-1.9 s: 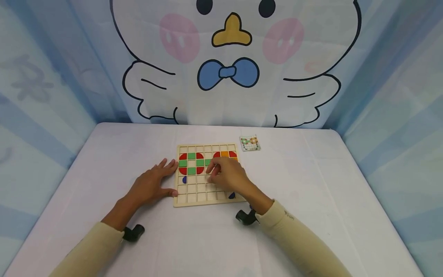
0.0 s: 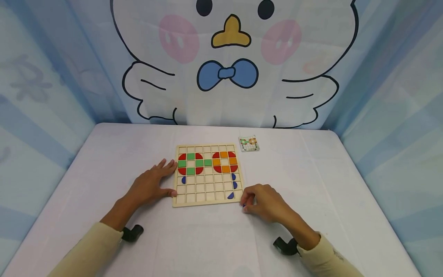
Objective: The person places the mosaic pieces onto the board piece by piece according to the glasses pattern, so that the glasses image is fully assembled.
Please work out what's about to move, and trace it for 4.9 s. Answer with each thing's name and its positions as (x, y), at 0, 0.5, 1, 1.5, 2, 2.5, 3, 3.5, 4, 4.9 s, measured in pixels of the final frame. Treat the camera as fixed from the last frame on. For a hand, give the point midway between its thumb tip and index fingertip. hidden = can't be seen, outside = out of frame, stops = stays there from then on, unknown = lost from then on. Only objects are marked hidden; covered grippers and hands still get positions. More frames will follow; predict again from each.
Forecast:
blue semicircle mosaic piece: (244, 205) (219, 202) (195, 192) (189, 190) (183, 189) stops
blue semicircle mosaic piece: hidden (273, 203) (273, 203) (273, 203) (273, 203) (273, 203) (273, 203) (273, 203) (271, 201) (239, 196)
right hand: (244, 207) (220, 203) (196, 191) (183, 187) (185, 186) (204, 185) (235, 188) (265, 193) (271, 202) (239, 196)

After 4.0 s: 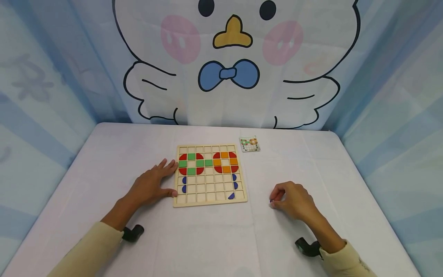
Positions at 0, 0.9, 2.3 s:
blue semicircle mosaic piece: (272, 202) (239, 196) (189, 197)
right hand: (272, 203) (240, 196) (190, 194)

